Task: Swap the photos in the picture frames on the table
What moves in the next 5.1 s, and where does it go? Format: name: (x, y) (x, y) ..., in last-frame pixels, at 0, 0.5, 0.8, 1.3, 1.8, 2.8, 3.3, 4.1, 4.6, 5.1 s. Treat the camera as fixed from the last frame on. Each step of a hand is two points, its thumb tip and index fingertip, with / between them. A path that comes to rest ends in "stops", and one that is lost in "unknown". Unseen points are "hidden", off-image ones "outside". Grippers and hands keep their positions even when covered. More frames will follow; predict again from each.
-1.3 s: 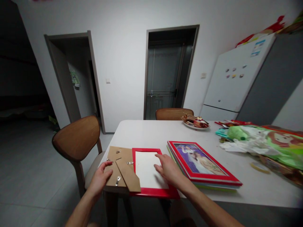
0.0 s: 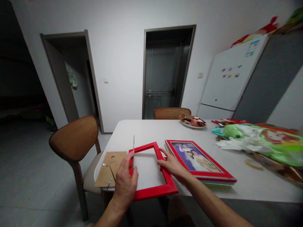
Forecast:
photo of couple in red dress and dark suit: (134, 155) (131, 170) (131, 170) (132, 169) (132, 167) (155, 162) (150, 166) stops
left hand: (133, 167)/(134, 154) (119, 176)/(118, 167) (121, 179)/(120, 168) (124, 193)/(134, 175) (126, 188)/(135, 171) (141, 176)/(136, 163) (146, 198)/(148, 184) (144, 198)/(147, 188) (109, 189)/(108, 174) (109, 183)/(110, 171)
right hand: (158, 161)/(158, 148) (162, 164)/(160, 157) (162, 166)/(160, 160) (149, 171)/(146, 165) (143, 167)/(138, 158) (161, 156)/(157, 149) (157, 159)/(151, 154) (154, 160)/(157, 160) (129, 173)/(128, 166) (125, 176)/(121, 163)

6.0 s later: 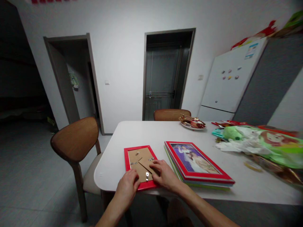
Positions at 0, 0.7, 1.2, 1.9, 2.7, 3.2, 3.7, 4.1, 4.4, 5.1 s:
red picture frame: (143, 166) (142, 169) (144, 170) (144, 170) (143, 169) (142, 171) (142, 170) (144, 173) (143, 173) (149, 155)
brown backing board with stand: (143, 165) (142, 168) (144, 169) (144, 169) (142, 167) (142, 166) (142, 166) (142, 172) (141, 171) hidden
left hand: (137, 183)/(141, 180) (140, 196)/(137, 189) (139, 195)/(139, 177) (139, 194)/(139, 176) (137, 193)/(139, 176) (137, 194)/(138, 178) (137, 195)/(138, 179) (137, 199)/(137, 179) (136, 198)/(137, 179) (148, 167)/(145, 161)
right hand: (155, 174)/(149, 169) (150, 180)/(148, 175) (154, 167)/(152, 170) (155, 167)/(153, 171) (141, 179)/(136, 177) (129, 167)/(131, 169) (131, 165)/(131, 169) (138, 155)/(138, 158) (140, 153)/(140, 153) (152, 165)/(143, 169)

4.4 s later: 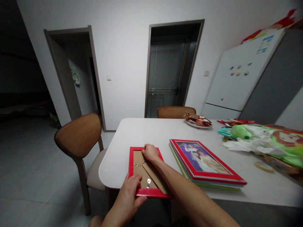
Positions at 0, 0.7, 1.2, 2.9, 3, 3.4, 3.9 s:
red picture frame: (148, 171) (156, 153) (204, 144) hidden (155, 137) stops
photo of couple in red dress and dark suit: hidden (160, 152) (206, 143) hidden (156, 136) (159, 138) (159, 138)
stack of picture frames: (204, 162) (204, 162) (204, 162) hidden (160, 147) (170, 150) (170, 150)
left hand: (142, 197)/(143, 177) (158, 167)/(153, 160) (203, 156)/(186, 142) unknown
right hand: (144, 150)/(144, 150) (159, 164)/(150, 168) (214, 144)/(211, 145) unknown

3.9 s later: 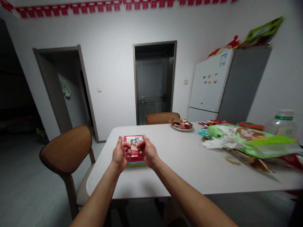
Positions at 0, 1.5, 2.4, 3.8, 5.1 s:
red picture frame: (134, 146) (164, 189) (143, 179) (141, 180) (141, 179)
brown backing board with stand: hidden (164, 187) (142, 176) (138, 180) (140, 176)
left hand: (124, 136)/(130, 146) outside/(173, 202) (157, 201)/(162, 193) (140, 206)/(137, 196) (138, 205)/(137, 196)
right hand: (142, 136)/(138, 145) (181, 174)/(169, 165) (157, 174)/(153, 167) (134, 165)/(136, 165) (144, 183)/(142, 173)

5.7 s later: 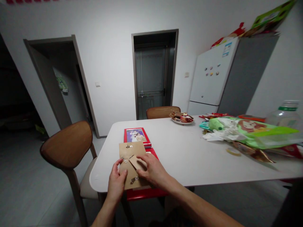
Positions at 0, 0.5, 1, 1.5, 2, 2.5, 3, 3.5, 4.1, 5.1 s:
red picture frame: (145, 177) (147, 171) (153, 172) (155, 170) (157, 171) (159, 173) (158, 173) (158, 173) (159, 175) (156, 174)
brown backing board with stand: (134, 165) (115, 171) (121, 174) (112, 176) stops
photo of couple in red dress and dark suit: hidden (145, 170) (151, 170) (150, 166) (130, 166) (131, 174) (134, 172) (127, 160) (160, 171) (154, 171)
left hand: (127, 168)/(122, 160) (107, 173)/(104, 167) (117, 178)/(116, 167) (144, 179)/(138, 163) (125, 173)/(122, 161) (121, 187)/(121, 179) (135, 195)/(139, 177) (125, 169)/(125, 161) (147, 190)/(146, 175) (152, 203)/(152, 186)
right hand: (140, 168)/(138, 156) (159, 166)/(157, 160) (164, 164)/(161, 151) (162, 159)/(164, 147) (166, 162)/(164, 152) (169, 165)/(166, 159) (146, 168)/(143, 158) (138, 160)/(137, 156) (166, 162)/(158, 154) (159, 159)/(159, 157)

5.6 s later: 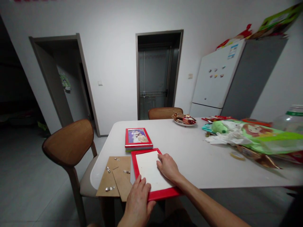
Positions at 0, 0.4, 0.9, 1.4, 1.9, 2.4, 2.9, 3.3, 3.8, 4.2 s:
red picture frame: (154, 173) (153, 173) (153, 174) (152, 173) (154, 173) (154, 173) (149, 172) (144, 174) stops
brown backing board with stand: (116, 176) (116, 176) (116, 176) (116, 176) (115, 175) (129, 169) (152, 170) (145, 173) (141, 169) (144, 171)
left hand: (152, 201)/(152, 186) (149, 203)/(152, 194) (146, 204)/(150, 195) (146, 205)/(150, 195) (104, 195)/(106, 179) (122, 189)/(123, 175) (146, 190)/(149, 189) (148, 209)/(147, 196) (139, 199)/(141, 186) (137, 199)/(139, 183)
right hand: (159, 161)/(159, 156) (162, 161)/(159, 154) (162, 160)/(158, 156) (158, 162)/(155, 158) (117, 195)/(120, 182) (140, 183)/(133, 166) (165, 183)/(155, 174) (157, 184)/(150, 177) (143, 196)/(141, 190) (151, 179)/(146, 174)

